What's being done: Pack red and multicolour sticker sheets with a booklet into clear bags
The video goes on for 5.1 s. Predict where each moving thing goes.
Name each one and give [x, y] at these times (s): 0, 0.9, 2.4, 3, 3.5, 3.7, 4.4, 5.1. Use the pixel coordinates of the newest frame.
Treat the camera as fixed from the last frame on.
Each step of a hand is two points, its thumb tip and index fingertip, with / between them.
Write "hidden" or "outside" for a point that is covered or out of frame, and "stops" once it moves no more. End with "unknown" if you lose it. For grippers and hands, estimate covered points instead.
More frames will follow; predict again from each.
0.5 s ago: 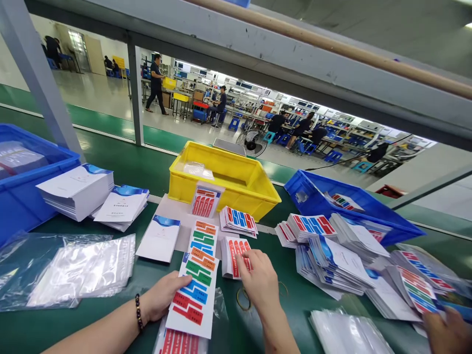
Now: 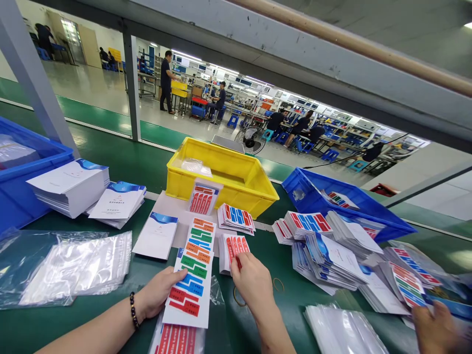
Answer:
multicolour sticker sheet: [190, 286] hidden hidden [165, 339] [165, 343] hidden hidden hidden
red sticker sheet: [238, 254] [191, 275] [199, 287] [179, 312] [179, 315] [172, 333] [179, 304] [177, 308]
clear plastic bag: [211, 309] hidden [176, 328] [173, 329] [174, 329] [172, 335] [179, 306] [178, 309]
left hand: [193, 270]/[195, 278] [192, 269]/[195, 286] [192, 293]/[191, 300] [189, 279]/[189, 283] [190, 281]/[190, 286] [192, 283]/[190, 288] [172, 252]/[171, 261] [174, 255]/[173, 264]
right hand: [237, 260]/[236, 264] [173, 304]/[170, 294] [218, 263]/[214, 256] [193, 299]/[188, 294] [194, 295]/[189, 285] [190, 309]/[182, 299] [202, 314]/[190, 276] [190, 286]/[189, 296]

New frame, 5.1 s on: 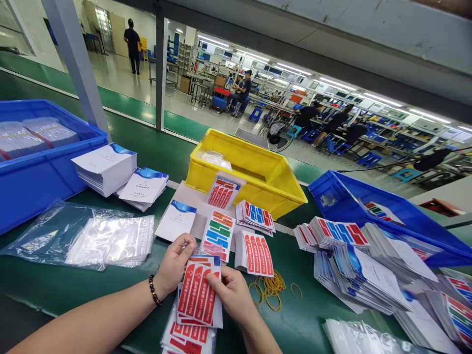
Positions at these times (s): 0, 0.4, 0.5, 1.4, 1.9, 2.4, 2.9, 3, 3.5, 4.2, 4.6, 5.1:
red sticker sheet: [198, 292] [198, 290] [197, 289] [192, 303] [199, 309] [197, 307] [197, 311] [195, 311] [196, 308] [190, 313] [187, 308] [189, 315]
clear plastic bag: [198, 293] [199, 290] [199, 290] [195, 299] [201, 303] [200, 301] [199, 305] [198, 305] [198, 303] [193, 308] [192, 303] [191, 309]
left hand: [195, 242]/[194, 250] [194, 240]/[191, 248] [194, 241]/[192, 249] [203, 248]/[200, 245] [210, 265]/[205, 267] [207, 258]/[199, 264] [206, 264]/[200, 267] [206, 264]/[199, 267] [206, 263]/[200, 266] [201, 256]/[204, 254] [192, 241]/[198, 240] [137, 241]/[130, 249]
right hand: [209, 274]/[207, 283] [211, 284]/[203, 282] [210, 279]/[201, 281] [214, 274]/[208, 268] [218, 267]/[221, 273] [219, 267]/[223, 278] [214, 268]/[218, 277] [213, 269]/[217, 276] [215, 269]/[218, 277] [211, 273]/[209, 264] [168, 335]/[175, 277] [186, 304]/[187, 275]

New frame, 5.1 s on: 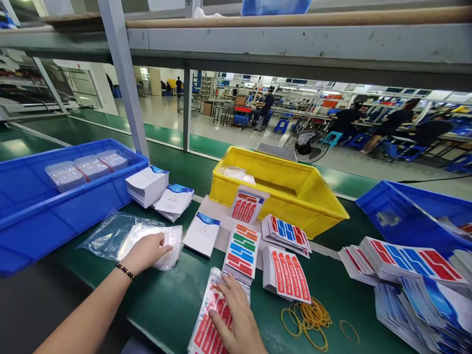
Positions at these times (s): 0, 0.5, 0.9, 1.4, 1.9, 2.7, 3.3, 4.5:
white and blue booklet: [201, 233] [201, 233] [201, 233] [201, 233] [201, 233] [202, 233] [229, 265] hidden
multicolour sticker sheet: [242, 251] [242, 251] [242, 251] [242, 251] [242, 251] [242, 251] [242, 251] [233, 290]
clear plastic bag: [153, 246] [208, 289] [215, 295] [213, 297] [221, 313] [223, 318] [256, 329] [256, 329]
left hand: [170, 245]/[164, 251] [199, 271]/[196, 279] [242, 272]/[233, 285] [237, 283]/[227, 292] [231, 267]/[225, 276] [228, 327]/[221, 329] [224, 253]/[239, 262] [236, 264]/[245, 279]
right hand: [213, 313]/[213, 285] [227, 294]/[219, 285] [242, 292]/[233, 273] [240, 284]/[241, 305] [238, 287]/[233, 282] [206, 255]/[201, 241] [248, 281]/[235, 275] [256, 260]/[256, 266]

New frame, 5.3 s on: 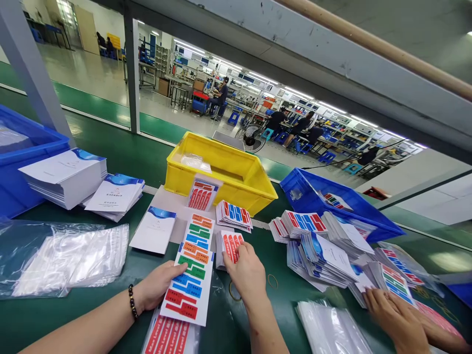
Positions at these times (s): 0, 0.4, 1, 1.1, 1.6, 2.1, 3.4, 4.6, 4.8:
multicolour sticker sheet: [187, 282] [187, 283] [188, 282] [187, 282] [187, 282] [173, 292] hidden hidden hidden
red sticker sheet: [234, 249] [235, 252] [235, 252] [236, 252] [235, 254] [190, 268] [190, 289] [174, 322] [178, 318]
clear plastic bag: [208, 315] [208, 315] [208, 315] [208, 315] [208, 315] [208, 315] [208, 315] [177, 315] [180, 311]
left hand: [193, 265]/[196, 274] [192, 265]/[196, 274] [192, 264]/[195, 273] [192, 264]/[195, 272] [193, 263]/[193, 272] [186, 251]/[195, 264] [196, 281]/[200, 282] [192, 272]/[190, 277] [193, 277]/[190, 273]
right hand: [228, 252]/[235, 249] [234, 251]/[239, 253] [234, 256]/[240, 256] [234, 261]/[239, 252] [239, 272]/[235, 262] [195, 293]/[184, 282] [209, 267]/[211, 258] [199, 287]/[195, 291] [198, 280]/[196, 276]

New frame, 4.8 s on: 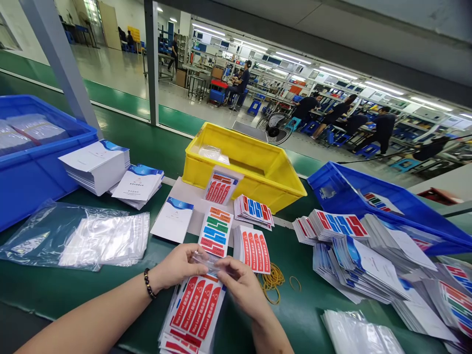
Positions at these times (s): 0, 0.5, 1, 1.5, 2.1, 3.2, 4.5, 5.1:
red sticker sheet: [196, 306] [195, 305] [190, 309] [183, 308] [185, 315] stops
clear plastic bag: [198, 299] [197, 300] [192, 304] [189, 303] [186, 315] stops
white and blue booklet: [173, 219] [173, 219] [173, 219] [173, 219] [173, 219] [173, 219] [171, 222] [207, 258]
clear plastic bag: hidden hidden hidden hidden [107, 244] [182, 282] [194, 300] [227, 305]
left hand: [211, 269]/[208, 265] [207, 266]/[202, 269] [206, 265]/[205, 269] [151, 233]/[152, 236] [135, 252]/[131, 263] [203, 273]/[194, 282] [201, 317]/[198, 326] [199, 255]/[211, 255]
right hand: [216, 273]/[214, 268] [214, 266]/[215, 274] [208, 266]/[208, 272] [166, 342]/[167, 285] [185, 300]/[179, 283] [210, 265]/[213, 280] [173, 242]/[170, 236] [235, 235]/[229, 234]

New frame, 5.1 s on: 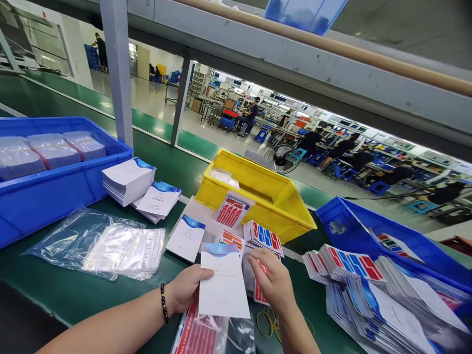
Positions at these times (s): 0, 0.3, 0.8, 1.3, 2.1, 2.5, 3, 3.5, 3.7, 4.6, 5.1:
white and blue booklet: [223, 280] [221, 304] [219, 307] hidden hidden hidden hidden hidden hidden hidden hidden
multicolour sticker sheet: [231, 243] [229, 250] [259, 247] [223, 302] [222, 296] [220, 292] [206, 304] hidden hidden hidden hidden
red sticker sheet: [261, 282] [261, 282] [261, 282] [265, 278] [265, 280] [268, 277] [217, 283] [219, 294] [220, 298] [239, 281] [215, 316]
clear plastic bag: [236, 334] [236, 334] [236, 334] [236, 334] [236, 334] [236, 334] hidden hidden hidden [208, 338] [207, 336]
left hand: [217, 275]/[226, 278] [223, 292]/[231, 295] [223, 285]/[228, 297] [229, 283]/[227, 295] [229, 280]/[227, 291] [223, 272]/[226, 283] [219, 263]/[227, 278] [229, 285]/[231, 292] [230, 292]/[232, 297] [225, 308]/[227, 319] [225, 293]/[223, 299]
right hand: [251, 260]/[244, 258] [240, 248]/[240, 242] [277, 242]/[267, 245] [266, 271]/[260, 271] [269, 301]/[265, 285] [278, 295]/[270, 279] [223, 311]/[211, 302] [240, 285]/[237, 279] [239, 284]/[238, 287] [268, 279]/[266, 277] [240, 292]/[234, 288]

